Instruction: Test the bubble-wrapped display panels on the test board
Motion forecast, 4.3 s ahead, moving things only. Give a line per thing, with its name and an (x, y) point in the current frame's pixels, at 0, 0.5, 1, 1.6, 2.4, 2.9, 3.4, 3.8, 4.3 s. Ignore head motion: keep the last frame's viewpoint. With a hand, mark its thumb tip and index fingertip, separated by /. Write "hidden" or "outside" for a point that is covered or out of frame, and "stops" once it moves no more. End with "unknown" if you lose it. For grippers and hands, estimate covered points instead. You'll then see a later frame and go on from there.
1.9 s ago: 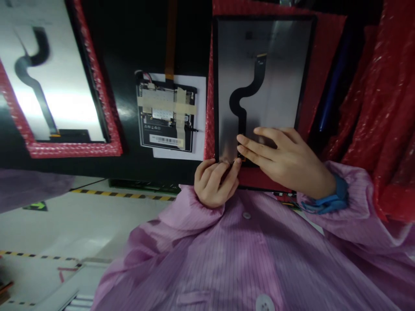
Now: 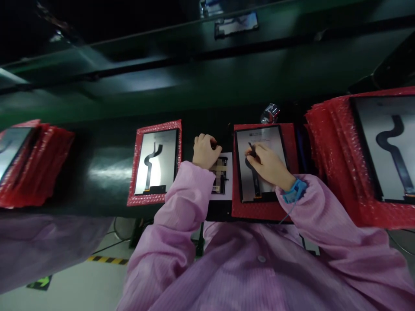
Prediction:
orange test ribbon cable: (214, 143) (206, 138) (217, 137) (226, 157) (228, 161) (228, 161) (228, 161) (229, 161) (219, 147)
left hand: (217, 147)/(215, 146) (206, 128)/(214, 134) (217, 135)/(224, 137) (235, 157)/(235, 160) (236, 160)/(235, 166) (237, 161)/(235, 165) (239, 161)/(233, 166) (239, 162)/(235, 164) (208, 160)/(211, 155)
right hand: (249, 156)/(247, 156) (242, 161)/(238, 167) (240, 171)/(245, 175) (243, 164)/(247, 169) (242, 160)/(247, 165) (240, 161)/(246, 166) (240, 162)/(246, 166) (239, 163)/(244, 167) (255, 158)/(251, 150)

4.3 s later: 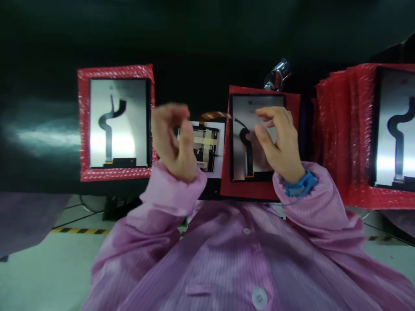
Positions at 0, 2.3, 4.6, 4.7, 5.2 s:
display panel with black flex cable: (257, 138) (223, 132) (231, 140) (244, 139) (256, 145)
right hand: (258, 131)/(253, 121) (228, 207)/(213, 184) (234, 202)/(236, 183) (252, 195)/(270, 180) (290, 184)/(291, 172)

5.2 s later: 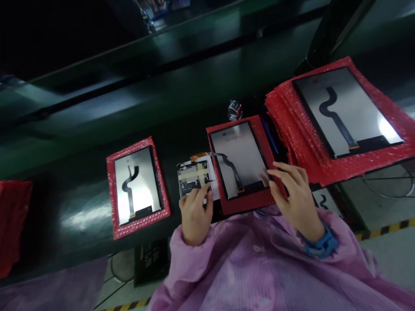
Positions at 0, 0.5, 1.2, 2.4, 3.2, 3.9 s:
orange test ribbon cable: (200, 155) (203, 159) (206, 158) (190, 144) stops
left hand: (208, 191)/(209, 182) (207, 156)/(208, 163) (210, 160)/(211, 167) (185, 163)/(165, 151) unknown
right hand: (270, 181)/(266, 171) (215, 158)/(214, 163) (217, 163)/(218, 165) (232, 134)/(226, 133) (233, 137)/(227, 138) unknown

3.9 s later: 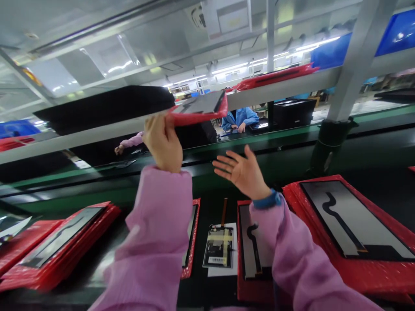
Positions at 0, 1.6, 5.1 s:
red bubble wrap sleeve: (200, 112) (202, 201) hidden
left hand: (169, 115)/(174, 122) (203, 204)/(213, 199) unknown

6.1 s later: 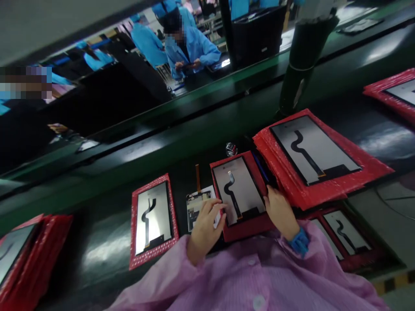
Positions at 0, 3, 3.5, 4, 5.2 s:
display panel with black flex cable: (313, 149) (313, 149) (313, 149) (300, 181) (240, 188)
red bubble wrap sleeve: (316, 154) (316, 154) (316, 154) (306, 186) (245, 196)
right hand: (267, 196)/(263, 190) (230, 191)/(222, 182) (316, 196)/(315, 191) (283, 234)/(273, 231) (261, 207)/(262, 196)

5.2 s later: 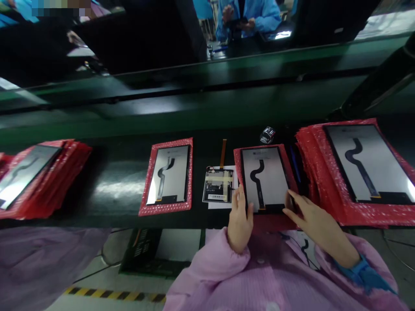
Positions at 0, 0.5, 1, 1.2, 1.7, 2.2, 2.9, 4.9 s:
orange test ribbon cable: (223, 153) (223, 153) (225, 145) (220, 147) (226, 151) (230, 161) (234, 173) (231, 166)
left hand: (250, 203)/(244, 187) (228, 158)/(219, 147) (225, 151)/(214, 137) (222, 146)/(223, 142) (228, 148)/(230, 148) (236, 159)/(237, 163) (241, 173)/(239, 178) (242, 197)/(244, 190)
right hand: (286, 205)/(287, 194) (250, 176)/(250, 164) (252, 186)/(253, 162) (252, 185)/(253, 163) (251, 182)/(253, 161) (260, 164)/(254, 154) (249, 175)/(252, 180) (274, 185)/(276, 176)

